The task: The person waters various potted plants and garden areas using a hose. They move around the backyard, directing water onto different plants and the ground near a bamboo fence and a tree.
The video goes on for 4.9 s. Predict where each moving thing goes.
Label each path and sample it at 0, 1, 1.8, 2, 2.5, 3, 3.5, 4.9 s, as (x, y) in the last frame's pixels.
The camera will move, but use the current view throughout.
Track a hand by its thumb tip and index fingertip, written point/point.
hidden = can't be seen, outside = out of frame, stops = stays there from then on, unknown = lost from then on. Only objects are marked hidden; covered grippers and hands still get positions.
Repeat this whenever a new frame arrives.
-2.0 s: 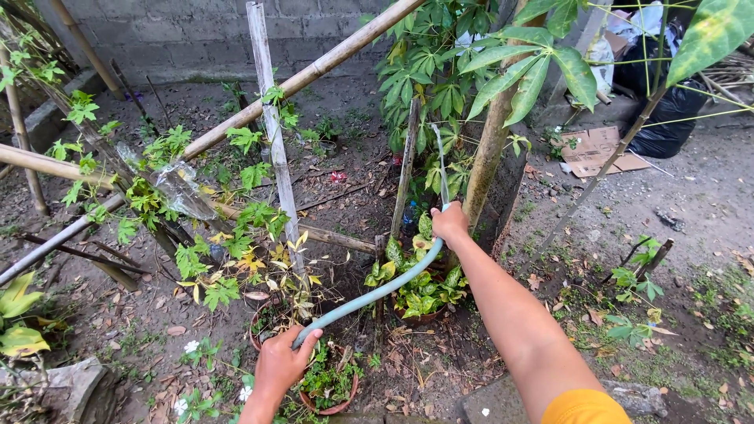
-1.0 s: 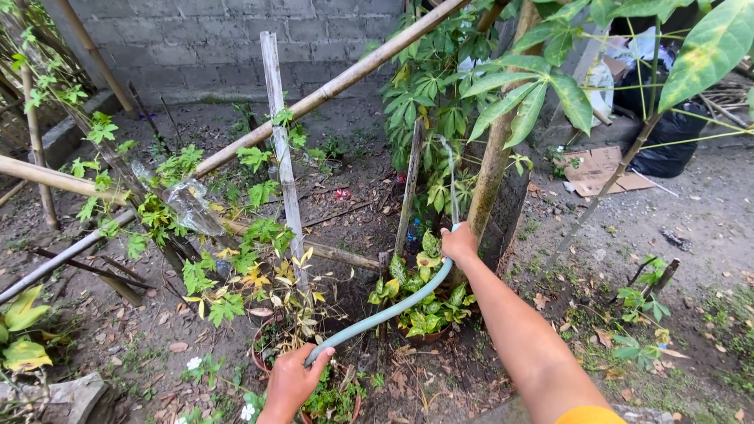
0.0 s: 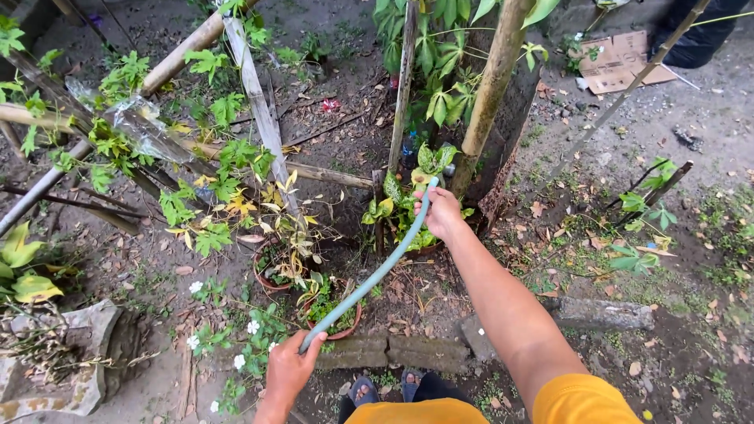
light blue-green garden hose: (379, 273) (388, 280) (397, 292) (394, 289) (397, 280) stops
left hand: (322, 338)/(318, 338) (334, 355)/(327, 350) (354, 369)/(346, 360) (353, 369)/(341, 357) (359, 364)/(347, 354) stops
right hand: (429, 190)/(425, 188) (435, 188)/(424, 189) (412, 180)/(409, 172) (395, 171)/(391, 169) (377, 161)/(376, 156) stops

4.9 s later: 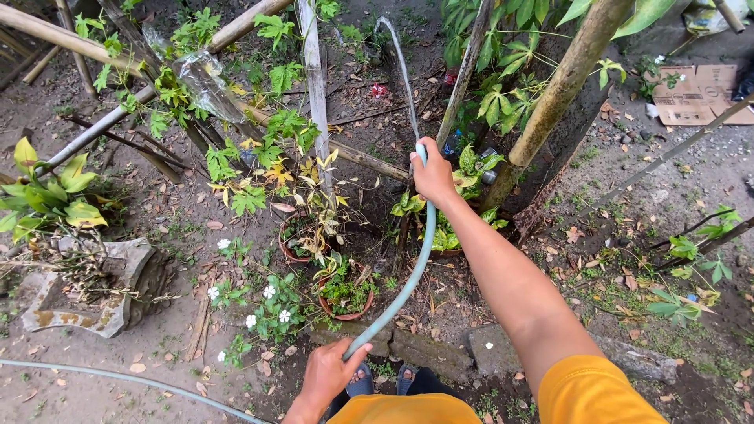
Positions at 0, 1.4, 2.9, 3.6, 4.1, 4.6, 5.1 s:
light blue-green garden hose: (419, 269) (327, 261) (316, 249) (306, 254) (310, 266) (334, 302) (325, 349)
left hand: (367, 350)/(356, 336) (306, 360)/(299, 355) (301, 352)/(297, 359) (295, 355)/(290, 365) (288, 375)/(293, 371) (323, 420)/(320, 414) outside
right hand: (415, 154)/(414, 148) (290, 144)/(290, 134) (271, 145)/(272, 134) (262, 142)/(262, 130) (270, 155)/(271, 145) (269, 188)/(269, 172) (244, 234)/(239, 215)

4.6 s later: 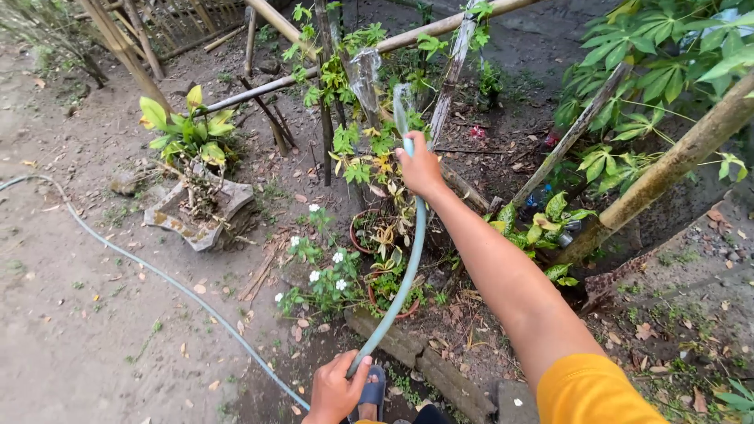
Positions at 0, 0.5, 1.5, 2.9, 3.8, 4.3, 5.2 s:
light blue-green garden hose: (413, 261) (398, 291) (298, 333) (287, 357) (311, 373) (308, 404) outside
left hand: (367, 361)/(363, 358) (356, 406)/(349, 400) outside/(267, 420) outside outside outside outside
right hand: (400, 151)/(402, 140) (375, 173)/(376, 159) (270, 157)/(272, 142) (234, 185)/(244, 158) (273, 218)/(282, 201) (274, 269)/(284, 252) (381, 272)/(392, 263)

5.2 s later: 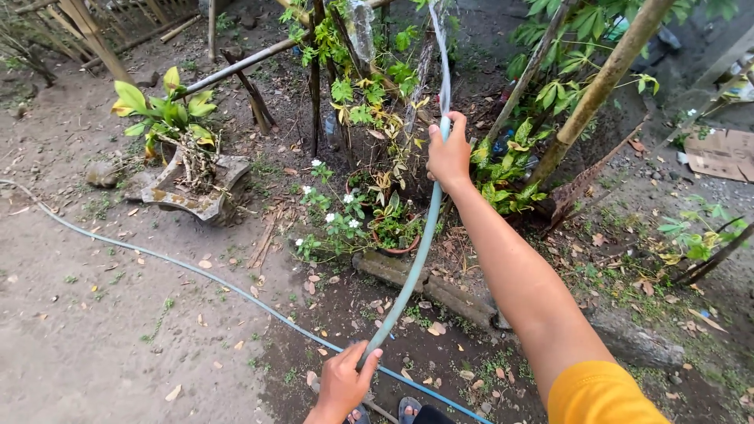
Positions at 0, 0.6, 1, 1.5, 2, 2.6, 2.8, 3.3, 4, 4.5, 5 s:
light blue-green garden hose: (424, 250) (411, 285) (410, 285) (417, 293) (415, 309) (410, 332) (406, 335) (406, 339) (421, 352) (427, 352) (429, 355)
left hand: (378, 353)/(374, 345) (373, 384)/(367, 374) (371, 383)/(364, 369) (369, 384)/(361, 369) (361, 396)/(352, 380) (348, 423)/(339, 408) outside/(334, 413) outside/(329, 415) outside outside outside
right hand: (436, 126)/(441, 121) (395, 172)/(400, 169) (397, 169)/(401, 166) (425, 183)/(431, 183) (411, 208)/(417, 208) (406, 235)/(410, 234) (405, 238)/(408, 237) (410, 247)/(414, 247) (424, 257)/(426, 257) (428, 257)/(430, 256) (430, 260)/(432, 258)

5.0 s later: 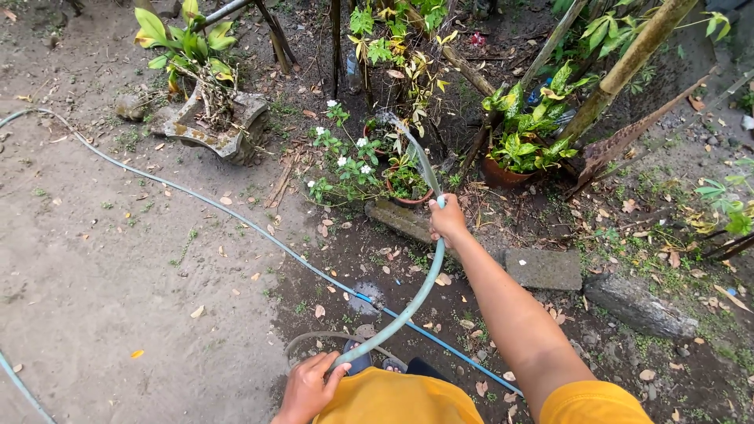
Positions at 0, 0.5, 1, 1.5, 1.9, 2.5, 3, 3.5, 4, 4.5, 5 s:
light blue-green garden hose: (421, 294) (420, 298) (420, 318) (420, 324) (420, 326) (419, 325) (425, 330) (428, 335) (431, 336) (425, 328) (396, 316)
left hand: (347, 368)/(339, 354) (347, 375)/(337, 357) (348, 380)/(338, 364) (347, 385)/(338, 370) (345, 386)/(337, 371) (345, 386)/(334, 370) (351, 390)/(341, 374) (355, 396)/(345, 379) (357, 397)/(347, 379) (353, 391)/(344, 371) (323, 378)/(313, 361)
right hand: (432, 204)/(434, 202) (432, 206)/(435, 204) (445, 228)/(449, 227) (446, 239)/(449, 240) (444, 242)/(448, 244) (441, 243)/(442, 243) (448, 247)/(450, 246) (451, 251)/(453, 252) (457, 253)/(460, 253) (452, 245)/(456, 245) (429, 226)/(431, 226)

